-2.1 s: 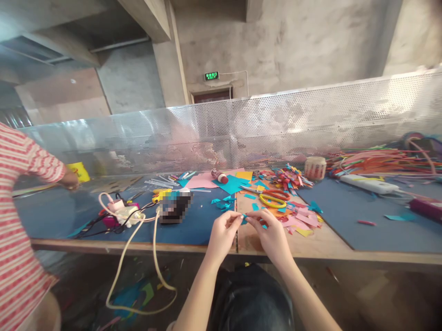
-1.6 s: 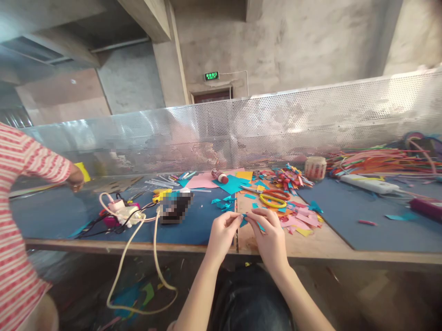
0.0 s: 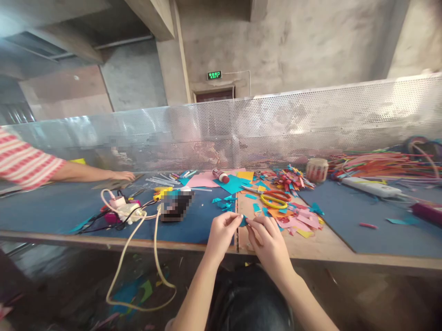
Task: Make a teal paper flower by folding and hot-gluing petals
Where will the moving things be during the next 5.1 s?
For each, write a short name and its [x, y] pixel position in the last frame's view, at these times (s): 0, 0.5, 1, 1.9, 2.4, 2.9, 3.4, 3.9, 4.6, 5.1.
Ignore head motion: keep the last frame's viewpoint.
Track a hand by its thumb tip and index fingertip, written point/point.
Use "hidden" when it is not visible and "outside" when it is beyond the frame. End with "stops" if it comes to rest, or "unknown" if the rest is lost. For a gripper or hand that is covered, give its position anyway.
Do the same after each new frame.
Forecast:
right hand: [252, 228]/[245, 221] [250, 232]/[243, 222] [250, 235]/[243, 221] [248, 217]/[248, 227] [248, 218]/[247, 227] [246, 217]/[246, 225] [248, 212]/[253, 222] [248, 221]/[244, 219] stops

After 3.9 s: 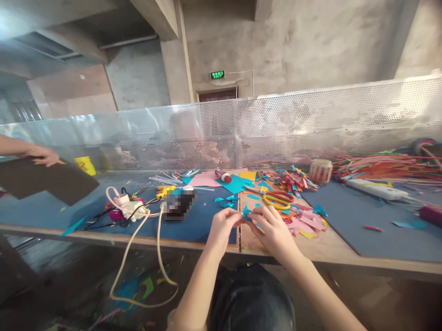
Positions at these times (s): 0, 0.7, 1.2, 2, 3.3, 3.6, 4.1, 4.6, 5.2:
left hand: [243, 213]/[242, 217] [243, 213]/[239, 218] [243, 214]/[239, 218] [244, 215]/[240, 219] [247, 218]/[243, 222] [242, 216]/[240, 219] [246, 221]/[247, 218] [248, 222]/[247, 220] [250, 224]/[249, 221]

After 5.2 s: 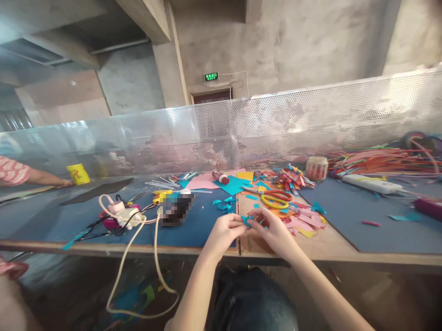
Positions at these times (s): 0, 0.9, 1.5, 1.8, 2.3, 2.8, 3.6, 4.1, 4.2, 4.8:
left hand: [249, 227]/[248, 223] [252, 228]/[252, 229] [254, 229]/[255, 230] [254, 231]/[256, 230] [253, 230]/[254, 231] [251, 226]/[252, 230] stops
right hand: [250, 220]/[249, 217] [251, 222]/[252, 227] [254, 223]/[258, 231] [252, 225]/[254, 230] [252, 224]/[250, 222] [253, 222]/[252, 226] [255, 220]/[251, 223] [254, 224]/[247, 221] [255, 226]/[246, 221] [257, 221]/[251, 221]

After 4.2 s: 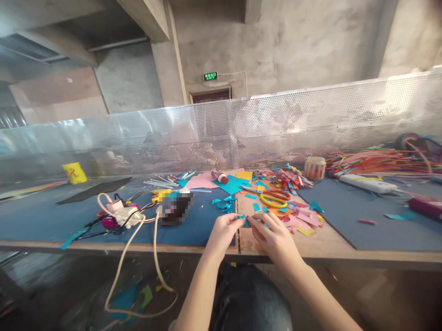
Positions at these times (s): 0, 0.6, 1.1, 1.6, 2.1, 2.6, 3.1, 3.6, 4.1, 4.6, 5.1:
right hand: [255, 224]/[246, 220] [257, 219]/[250, 219] [252, 217]/[251, 224] [253, 217]/[250, 223] [252, 221]/[244, 220] [256, 227]/[243, 221] [249, 217]/[248, 222] [248, 218]/[248, 223] [252, 213]/[249, 220] [249, 218]/[247, 223] [249, 220]/[247, 223]

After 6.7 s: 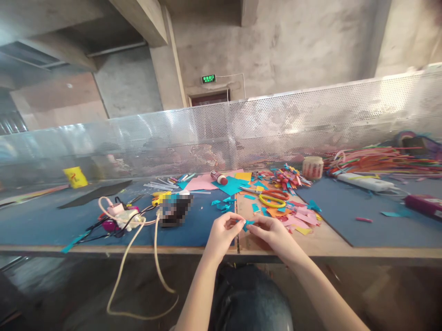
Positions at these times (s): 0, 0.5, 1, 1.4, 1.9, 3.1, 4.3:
right hand: [248, 225]/[247, 229] [248, 225]/[247, 229] [248, 223]/[248, 230] [250, 221]/[249, 228] [250, 222]/[251, 228] [248, 222]/[245, 216] [249, 220]/[246, 222]

